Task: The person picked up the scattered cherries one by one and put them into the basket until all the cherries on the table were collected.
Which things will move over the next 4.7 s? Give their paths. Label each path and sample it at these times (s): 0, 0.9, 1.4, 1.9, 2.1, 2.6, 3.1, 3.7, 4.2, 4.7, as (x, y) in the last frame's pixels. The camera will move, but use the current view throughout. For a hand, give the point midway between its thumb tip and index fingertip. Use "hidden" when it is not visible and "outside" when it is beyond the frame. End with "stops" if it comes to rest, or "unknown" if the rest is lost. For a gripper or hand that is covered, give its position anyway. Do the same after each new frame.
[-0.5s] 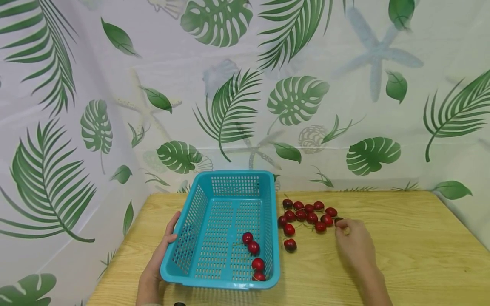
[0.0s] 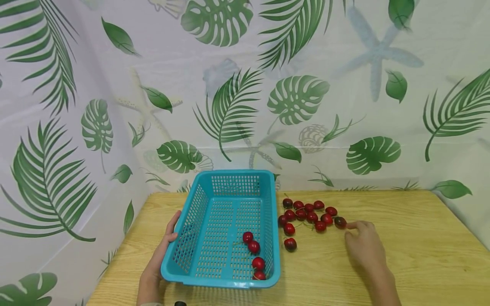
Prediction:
dark red cherry: (290, 244) (290, 244) (290, 244) (290, 244) (290, 244) (290, 243) (298, 242) (303, 238) (305, 232) (304, 225)
right hand: (346, 222) (313, 226) (313, 225) (315, 224) (312, 226) (287, 233) (299, 239) (305, 231) (307, 224) (296, 215)

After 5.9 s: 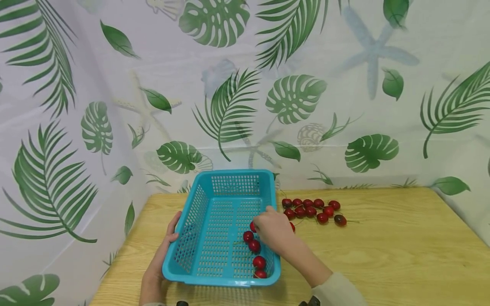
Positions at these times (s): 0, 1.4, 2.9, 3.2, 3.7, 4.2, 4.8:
bright red cherry: (292, 227) (292, 227) (292, 227) (290, 227) (293, 220) (301, 225) (304, 223)
right hand: (265, 222) (276, 202) (306, 216) (306, 216) (307, 210) (309, 206) (309, 204)

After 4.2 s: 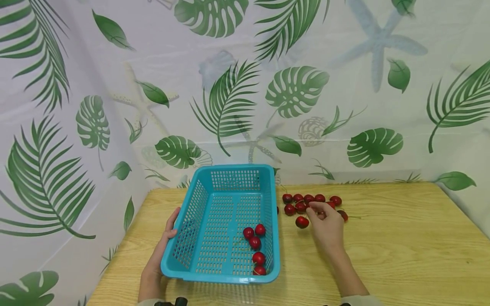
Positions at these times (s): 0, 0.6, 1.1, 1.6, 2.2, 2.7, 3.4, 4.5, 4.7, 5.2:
bright red cherry: (302, 222) (304, 220) (291, 209) (251, 250) (247, 271) (231, 269) stops
right hand: (310, 202) (310, 200) (303, 197) (257, 234) (255, 254) (258, 256) (253, 222) (281, 209) (285, 211) (303, 226)

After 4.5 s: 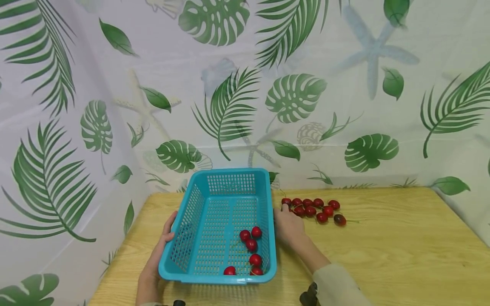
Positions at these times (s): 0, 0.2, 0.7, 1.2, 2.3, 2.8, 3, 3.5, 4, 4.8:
deep red cherry: hidden hidden hidden hidden (305, 229) (298, 212) (281, 211) (253, 243) (253, 243) (243, 250)
right hand: (280, 213) (284, 214) (302, 230) (311, 231) (316, 221) (302, 208) (290, 209) (266, 227) (263, 235) (249, 234)

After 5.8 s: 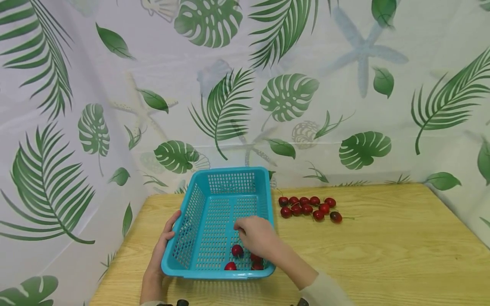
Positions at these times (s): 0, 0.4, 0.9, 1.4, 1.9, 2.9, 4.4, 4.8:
blackish red cherry: (336, 217) (336, 217) (336, 217) (336, 217) (333, 219) (333, 233) (255, 221) (249, 232)
right hand: (246, 224) (279, 202) (340, 203) (350, 216) (350, 220) (350, 220) (264, 203) (259, 209)

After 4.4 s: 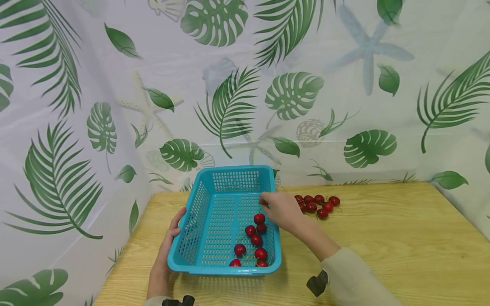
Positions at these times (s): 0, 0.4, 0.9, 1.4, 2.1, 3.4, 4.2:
blackish red cherry: (260, 218) (253, 230) (247, 223) stops
right hand: (268, 201) (264, 207) (265, 210) (261, 200) (314, 189) (331, 191) (324, 186)

